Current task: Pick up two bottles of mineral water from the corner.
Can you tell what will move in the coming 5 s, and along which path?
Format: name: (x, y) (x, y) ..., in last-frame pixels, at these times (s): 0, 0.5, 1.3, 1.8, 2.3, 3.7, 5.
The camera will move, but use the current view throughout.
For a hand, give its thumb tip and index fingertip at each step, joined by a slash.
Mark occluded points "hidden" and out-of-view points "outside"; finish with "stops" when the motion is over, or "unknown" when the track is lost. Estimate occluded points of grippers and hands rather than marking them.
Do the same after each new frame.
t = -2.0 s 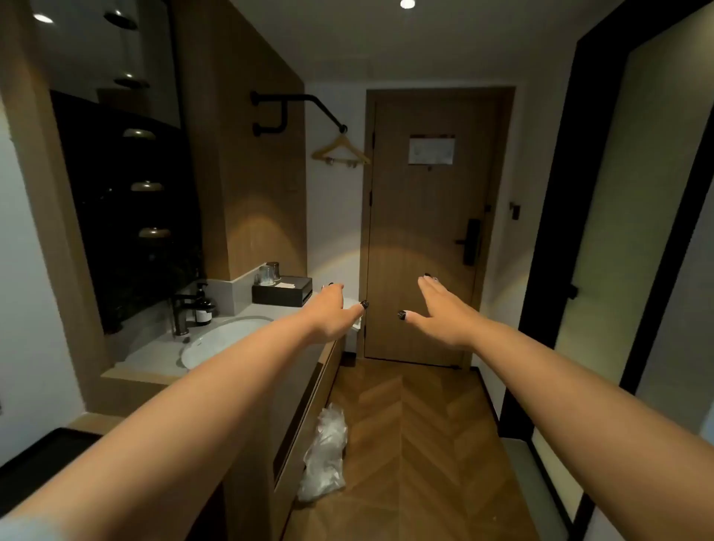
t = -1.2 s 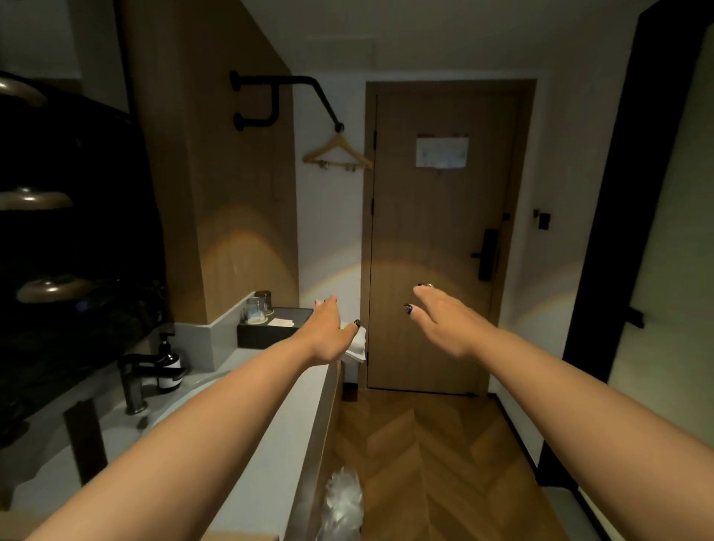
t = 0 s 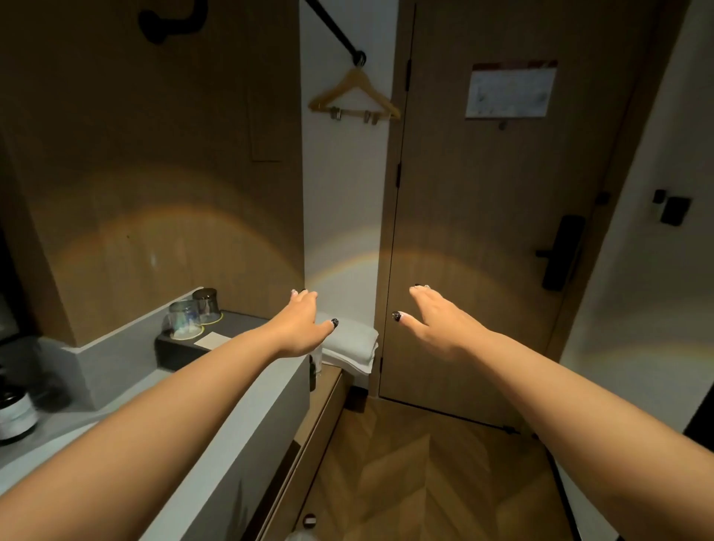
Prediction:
clear water bottle with white and red label: hidden hidden (316, 354) (316, 354) (316, 354) (317, 353) (296, 351)
left hand: (334, 319)/(313, 289) (350, 295)/(334, 272) (357, 272)/(337, 259) (328, 289)/(305, 281) (298, 308)/(276, 306) (324, 331)/(318, 332) (284, 331)/(290, 330)
right hand: (396, 313)/(409, 287) (385, 289)/(393, 277) (396, 266)/(394, 254) (362, 277)/(357, 269) (328, 299)/(327, 298) (320, 336)/(317, 339) (310, 324)/(302, 324)

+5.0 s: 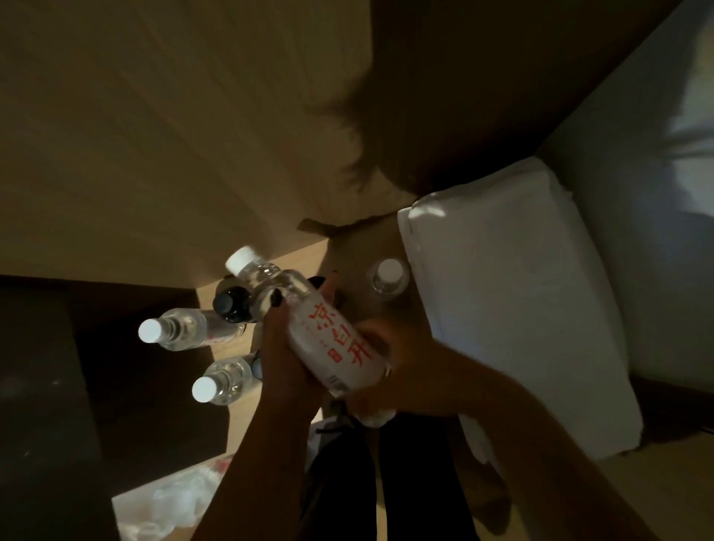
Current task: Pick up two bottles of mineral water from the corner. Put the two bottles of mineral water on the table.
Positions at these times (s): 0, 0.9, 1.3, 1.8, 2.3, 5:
clear water bottle with white and red label: (318, 332) (316, 375) (301, 342) (298, 206) hidden outside
clear water bottle with white and red label: (388, 278) (382, 277) (401, 187) hidden hidden hidden
left hand: (283, 292)/(308, 298) (220, 353)/(289, 313) (101, 339)/(237, 279) unknown
right hand: (340, 397)/(335, 344) (384, 256)/(399, 239) (429, 138)/outside unknown

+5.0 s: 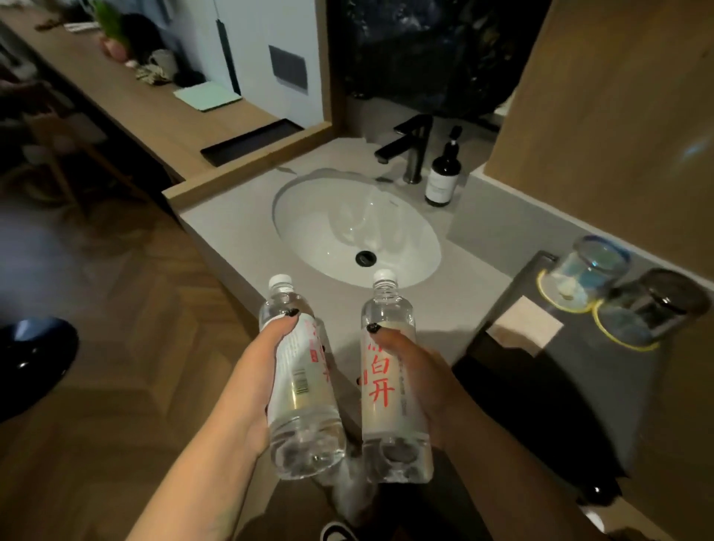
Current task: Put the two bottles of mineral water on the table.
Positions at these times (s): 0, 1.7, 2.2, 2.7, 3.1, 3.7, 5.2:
clear water bottle with white and red label: (298, 382) (132, 167) (118, 126) (111, 94) (141, 72) (181, 54) (238, 72)
clear water bottle with white and red label: (392, 379) (117, 102) (82, 64) (85, 49) (130, 36) (160, 15) (231, 45)
left hand: (294, 322)/(292, 342) (133, 128)/(141, 133) (126, 100)/(122, 98) (121, 77)/(116, 81) (146, 52)/(155, 65) (186, 50)/(194, 50) (241, 76)/(241, 67)
right hand: (368, 338)/(364, 363) (140, 105)/(155, 125) (116, 78)/(128, 98) (122, 66)/(134, 86) (163, 57)/(169, 74) (188, 47)/(197, 51) (246, 80)/(249, 70)

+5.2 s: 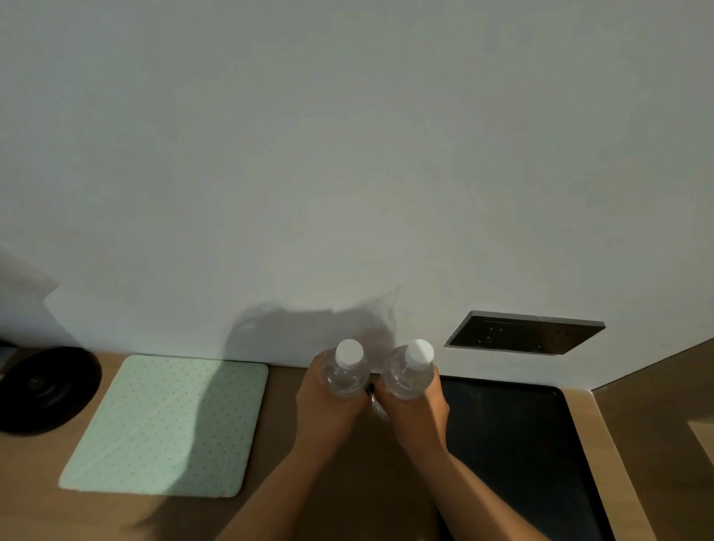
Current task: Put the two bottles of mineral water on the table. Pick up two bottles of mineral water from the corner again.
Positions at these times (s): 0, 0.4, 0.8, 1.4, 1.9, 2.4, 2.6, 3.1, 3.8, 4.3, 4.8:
clear water bottle with white and red label: (346, 376) (344, 375) (345, 393) outside outside outside outside hidden hidden hidden hidden
clear water bottle with white and red label: (406, 377) (408, 387) (424, 456) (424, 456) (424, 456) (424, 456) (424, 456) hidden hidden hidden hidden
left hand: (367, 385)/(349, 361) (368, 393)/(345, 366) (372, 408)/(329, 349) (515, 533)/(461, 394) outside unknown
right hand: (379, 384)/(395, 367) (375, 395)/(395, 373) (433, 410)/(459, 367) (612, 482)/(653, 392) outside unknown

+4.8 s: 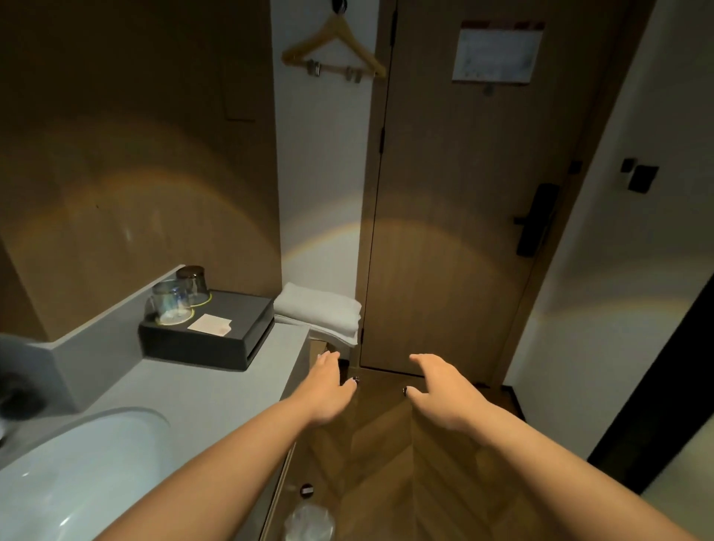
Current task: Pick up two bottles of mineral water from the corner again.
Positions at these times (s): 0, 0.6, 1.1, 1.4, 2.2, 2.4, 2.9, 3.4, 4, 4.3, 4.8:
clear water bottle with white and red label: hidden hidden (277, 363) (277, 363) (277, 363) (277, 363) (277, 363) (273, 364) (266, 351) (267, 349) (290, 336)
left hand: (355, 374)/(338, 344) (389, 288)/(372, 269) (370, 285)/(352, 272) (335, 284)/(319, 274) (291, 305)/(283, 305) (285, 313)/(268, 316) (275, 338)/(259, 342) (274, 351)/(266, 359) (255, 338)/(250, 349) (251, 333)/(254, 337) (261, 358)/(243, 375)
right hand: (403, 383)/(408, 349) (429, 288)/(423, 266) (408, 284)/(401, 269) (375, 274)/(368, 263) (316, 294)/(309, 292) (308, 294)/(298, 294) (295, 322)/(287, 323) (287, 338)/(279, 339) (279, 347)/(261, 344) (278, 352)/(265, 350) (290, 337)/(286, 331)

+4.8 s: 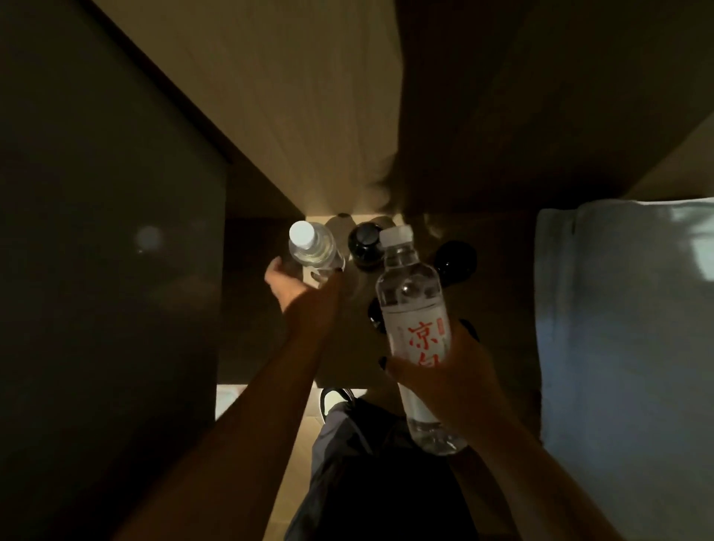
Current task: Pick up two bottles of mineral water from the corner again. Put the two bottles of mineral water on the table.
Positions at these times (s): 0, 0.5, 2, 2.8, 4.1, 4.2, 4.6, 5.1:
clear water bottle with white and red label: (418, 340) (462, 343) hidden hidden hidden hidden hidden hidden
left hand: (341, 275)/(284, 255) (338, 248)/(296, 243) unknown
right hand: (381, 359)/(419, 330) (423, 357)/(449, 337) unknown

